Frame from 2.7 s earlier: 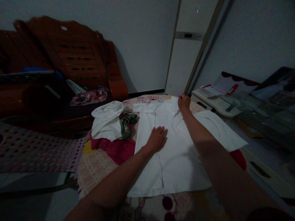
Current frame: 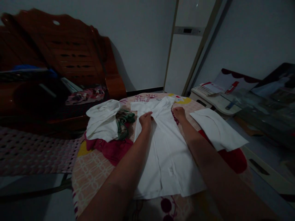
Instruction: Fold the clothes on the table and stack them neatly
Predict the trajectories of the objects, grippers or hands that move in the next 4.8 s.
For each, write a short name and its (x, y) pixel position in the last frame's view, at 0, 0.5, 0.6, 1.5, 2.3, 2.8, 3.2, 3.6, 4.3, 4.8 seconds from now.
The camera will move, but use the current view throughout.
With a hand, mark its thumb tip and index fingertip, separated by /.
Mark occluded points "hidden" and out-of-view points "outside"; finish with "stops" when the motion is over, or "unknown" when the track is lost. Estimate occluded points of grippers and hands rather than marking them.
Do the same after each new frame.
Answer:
white T-shirt: (165, 146) (166, 146) (166, 146) hidden (162, 142) (162, 142) (162, 142) (162, 142) (160, 145) (161, 140)
left hand: (151, 114)/(152, 112) (153, 114)/(153, 113) (155, 115)/(155, 113) (166, 124)/(163, 113) (150, 124)/(150, 118) (155, 145)/(157, 136) (153, 145)/(158, 139) (157, 152)/(161, 142) (166, 133)/(170, 128) (167, 118)/(168, 112)

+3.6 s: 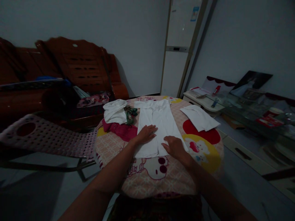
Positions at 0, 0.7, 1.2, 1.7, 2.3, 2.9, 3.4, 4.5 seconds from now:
left hand: (155, 135)/(158, 129) (161, 122)/(164, 119) (162, 112)/(163, 109) (158, 114)/(160, 110) (153, 112)/(154, 111) (152, 112)/(152, 109) (153, 114)/(153, 114) (149, 111)/(150, 109)
right hand: (163, 145)/(163, 143) (170, 143)/(166, 142) (170, 144)/(166, 143) (167, 146)/(162, 145) (165, 143)/(164, 148) stops

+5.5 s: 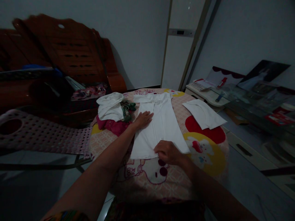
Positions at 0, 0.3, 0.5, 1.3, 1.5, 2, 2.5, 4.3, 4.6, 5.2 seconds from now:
white T-shirt: (157, 125) (158, 125) (157, 124) (156, 116) (157, 111) (156, 109) (163, 123) (165, 141) (165, 140) (164, 136)
left hand: (150, 120)/(153, 115) (150, 127)/(152, 126) (152, 152)/(151, 146) (144, 134)/(149, 133) (141, 109)/(147, 107) (149, 125)/(152, 122) (153, 141)/(158, 143) (145, 101)/(144, 100) (144, 101)/(144, 100) (143, 103)/(141, 99)
right hand: (161, 151)/(155, 153) (173, 139)/(169, 141) (172, 154)/(169, 151) (178, 132)/(173, 132) (175, 109)/(171, 109) (173, 124)/(169, 124) (186, 139)/(183, 142) (175, 102)/(174, 101) (177, 101)/(176, 99) (167, 107)/(166, 108)

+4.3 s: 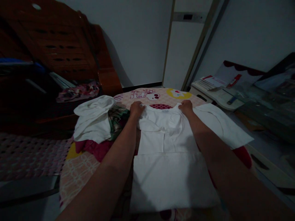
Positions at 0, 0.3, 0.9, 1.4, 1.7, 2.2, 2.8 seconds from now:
left hand: (144, 106)/(143, 104) (142, 105)/(142, 103) (141, 109)/(139, 103) (140, 116)/(143, 114) (132, 115)/(135, 111) unknown
right hand: (181, 106)/(180, 106) (184, 105)/(182, 103) (172, 116)/(170, 116) (171, 122)/(170, 123) (189, 122)/(188, 124) (166, 128)/(164, 124) (164, 127)/(163, 128)

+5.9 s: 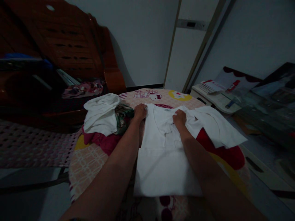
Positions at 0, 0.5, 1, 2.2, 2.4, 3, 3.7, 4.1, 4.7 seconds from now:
left hand: (145, 110)/(148, 108) (156, 115)/(159, 110) (157, 117)/(160, 111) (157, 116)/(159, 111) (164, 108)/(164, 111) (162, 119)/(161, 119) (160, 117)/(162, 117) (157, 118)/(158, 119) (158, 117)/(158, 118)
right hand: (176, 116)/(174, 113) (176, 116)/(172, 115) (170, 133)/(167, 134) (202, 123)/(201, 122) (193, 115)/(194, 114) (187, 111)/(184, 110) (185, 107)/(183, 107) (187, 108)/(185, 107) (173, 137)/(174, 136)

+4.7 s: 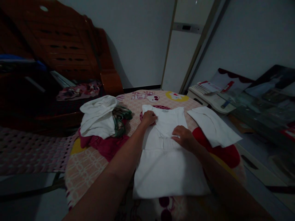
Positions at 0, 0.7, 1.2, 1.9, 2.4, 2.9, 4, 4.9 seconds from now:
white T-shirt: (166, 150) (167, 148) (167, 148) (167, 146) (169, 148) (168, 127) (164, 129) (165, 129)
left hand: (156, 118)/(156, 119) (146, 108)/(146, 105) (161, 146)/(163, 148) (153, 154)/(154, 146) (156, 148)/(156, 147) (154, 106)/(155, 105) (157, 121)/(158, 114) (148, 142)/(140, 147)
right hand: (171, 138)/(173, 137) (177, 140)/(173, 139) (183, 156)/(181, 155) (186, 155)/(184, 146) (192, 152)/(192, 148) (185, 108)/(182, 105) (172, 120)/(172, 114) (190, 143)/(197, 150)

